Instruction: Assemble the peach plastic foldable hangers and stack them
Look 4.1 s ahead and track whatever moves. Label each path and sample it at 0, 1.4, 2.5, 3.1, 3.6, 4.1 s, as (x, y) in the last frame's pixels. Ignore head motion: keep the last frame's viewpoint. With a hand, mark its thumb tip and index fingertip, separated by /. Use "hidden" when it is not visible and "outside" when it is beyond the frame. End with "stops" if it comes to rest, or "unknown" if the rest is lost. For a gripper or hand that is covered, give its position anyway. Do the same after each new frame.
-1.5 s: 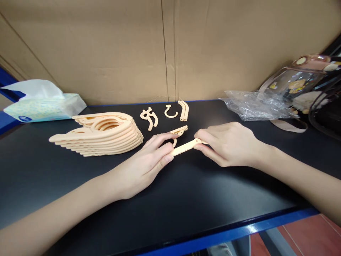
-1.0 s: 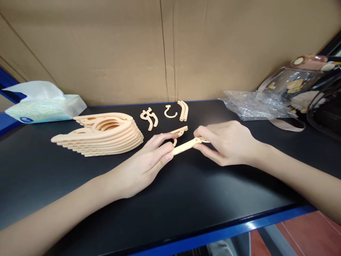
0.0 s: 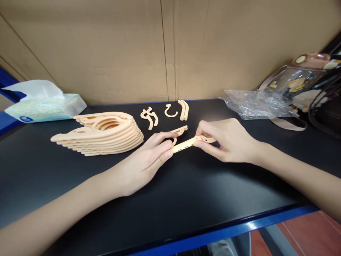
peach foldable hanger: (185, 143) (179, 150) (177, 152) (177, 147) (184, 150) (181, 149)
left hand: (174, 152)/(179, 154) (178, 164)/(177, 147) (180, 167)/(177, 140) (165, 146)/(173, 132) (171, 155)/(175, 135) (179, 166)/(175, 130)
right hand: (196, 142)/(202, 141) (206, 154)/(201, 161) (196, 160)/(184, 158) (195, 144)/(188, 140) (191, 149)/(184, 138) (192, 165)/(179, 128)

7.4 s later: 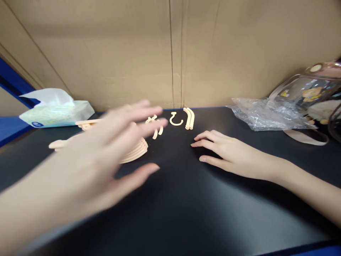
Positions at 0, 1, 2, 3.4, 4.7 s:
peach hanger hook: (175, 119) (175, 119) (175, 119) (203, 143) (204, 144)
peach long hanger arm: (189, 117) (189, 117) (198, 150) (198, 163) (198, 163)
peach long hanger arm: (192, 117) (192, 117) (198, 145) (195, 157) (195, 157)
peach small curved hanger tip: (155, 133) (153, 125) (163, 131) (176, 135) (184, 138)
peach small curved hanger tip: (160, 129) (160, 123) (169, 130) (182, 136) (188, 137)
left hand: (165, 169)/(174, 133) (195, 147)/(177, 127) (184, 161)/(175, 146) (187, 166)/(185, 151) (191, 158)/(190, 146)
right hand: (202, 159)/(193, 149) (188, 132)/(187, 129) (214, 151)/(197, 146) (198, 134)/(190, 130) (192, 132)/(186, 131)

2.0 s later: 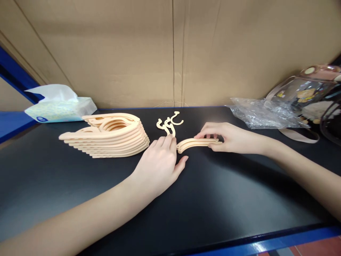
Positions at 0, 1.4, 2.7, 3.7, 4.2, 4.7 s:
peach hanger hook: (176, 119) (201, 138) (202, 140) (204, 137) (206, 131) (195, 126)
peach long hanger arm: (197, 144) (196, 156) (196, 156) (196, 156) (196, 157) (201, 158)
peach long hanger arm: (197, 140) (194, 151) stops
peach small curved hanger tip: (164, 127) (176, 130) (184, 134) (167, 134) stops
peach small curved hanger tip: (170, 126) (183, 131) (188, 132) (182, 131) stops
left hand: (184, 156)/(175, 141) (186, 160)/(185, 146) (190, 152)/(189, 142) (183, 158)/(179, 151) (181, 156)/(177, 155) (191, 148)/(188, 145)
right hand: (211, 146)/(196, 142) (197, 130)/(190, 127) (191, 129)/(186, 128) (206, 130)/(198, 132) (197, 134)/(198, 134) (194, 136)/(193, 137)

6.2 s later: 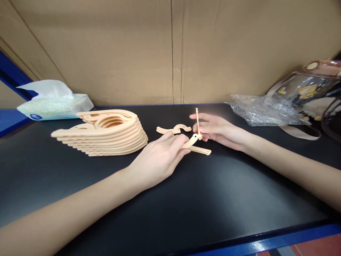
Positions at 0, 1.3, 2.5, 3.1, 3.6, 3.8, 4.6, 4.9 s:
peach hanger hook: (198, 123) (195, 125) (196, 124) (183, 118) (176, 117) (174, 117) (184, 128) (184, 130)
peach long hanger arm: (189, 143) (188, 144) (186, 143) (178, 145) (173, 147) (168, 151) (163, 166) (161, 168)
peach long hanger arm: (198, 149) (198, 149) (198, 149) (189, 142) (191, 137) (194, 133) (197, 148) (197, 147)
left hand: (187, 150)/(186, 148) (185, 148)/(184, 147) (183, 148)/(181, 147) (183, 152)/(188, 138) (183, 141)/(181, 139) (186, 132)/(178, 140) (191, 145)/(192, 147) (189, 147)/(191, 147)
right hand: (198, 130)/(189, 118) (195, 132)/(188, 119) (194, 133)/(194, 109) (196, 141)/(188, 144) (193, 140)/(191, 137) (196, 137)/(193, 137) (190, 153)/(200, 147) (190, 153)/(201, 146)

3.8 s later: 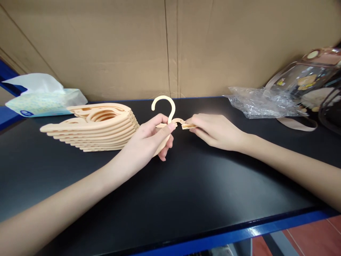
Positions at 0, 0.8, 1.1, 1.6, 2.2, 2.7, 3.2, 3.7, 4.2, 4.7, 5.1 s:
peach hanger hook: (166, 108) (177, 120) (177, 122) (176, 122) (175, 120) (176, 120) (178, 123) (180, 125) (179, 122) (187, 134) (187, 128)
peach long hanger arm: (161, 144) (158, 160) (156, 161) (156, 161) (155, 157) (155, 155) (154, 158) (156, 159) (158, 157) (154, 151) (154, 152)
peach long hanger arm: (190, 127) (192, 141) (192, 140) (190, 143) (189, 146) (187, 145) (188, 142) (187, 145) (186, 146) (201, 134) (195, 129)
left hand: (180, 125)/(172, 133) (185, 138)/(187, 140) (184, 140)/(186, 140) (184, 141)/(186, 141) (181, 140)/(185, 140) (180, 138)/(186, 139) (181, 143)/(186, 143) (181, 147)/(187, 148) (179, 140)/(184, 148) (183, 154)/(175, 156) (189, 154)/(182, 154)
right hand: (191, 130)/(189, 131) (185, 146)/(196, 140) (185, 146)/(197, 139) (184, 150)/(198, 143) (184, 150)/(198, 148) (181, 150)/(195, 147) (181, 148)/(195, 143) (182, 151)/(196, 145) (183, 150)/(198, 148) (189, 152)/(196, 132) (187, 144)/(190, 117)

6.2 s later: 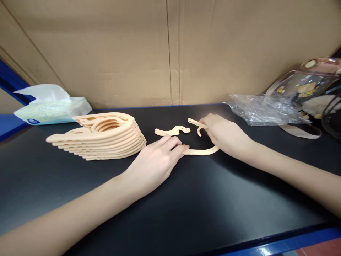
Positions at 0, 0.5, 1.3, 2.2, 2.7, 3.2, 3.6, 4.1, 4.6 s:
peach hanger hook: (201, 131) (201, 129) (200, 124) (206, 120) (204, 119) (204, 121) (203, 123) (201, 127) (199, 132)
peach long hanger arm: (198, 152) (190, 151) (186, 143) (193, 135) (191, 139) (191, 144) (190, 146) (189, 150) (189, 152)
peach long hanger arm: (202, 126) (194, 124) (202, 116) (209, 112) (205, 112) (202, 112) (201, 114) (200, 118) (199, 125)
peach small curved hanger tip: (166, 133) (162, 131) (175, 137) (180, 158) (179, 148) (178, 147) (178, 148) (180, 150) hidden
peach small curved hanger tip: (181, 129) (181, 128) (182, 132) (176, 135) stops
left hand: (181, 154)/(188, 148) (179, 148)/(181, 131) (169, 149)/(183, 139) (172, 145)/(175, 136) (182, 149)/(175, 150) (185, 151)/(176, 152) (185, 151)/(173, 154) (186, 153)/(172, 154) (184, 156)/(171, 158)
right hand: (209, 128)/(202, 127) (190, 148)/(192, 138) (197, 142)/(194, 144) (193, 138)/(195, 135) (192, 141)/(192, 140) (190, 145)/(199, 147) (192, 148)/(200, 149) (191, 152)/(200, 151) (191, 154)/(200, 156)

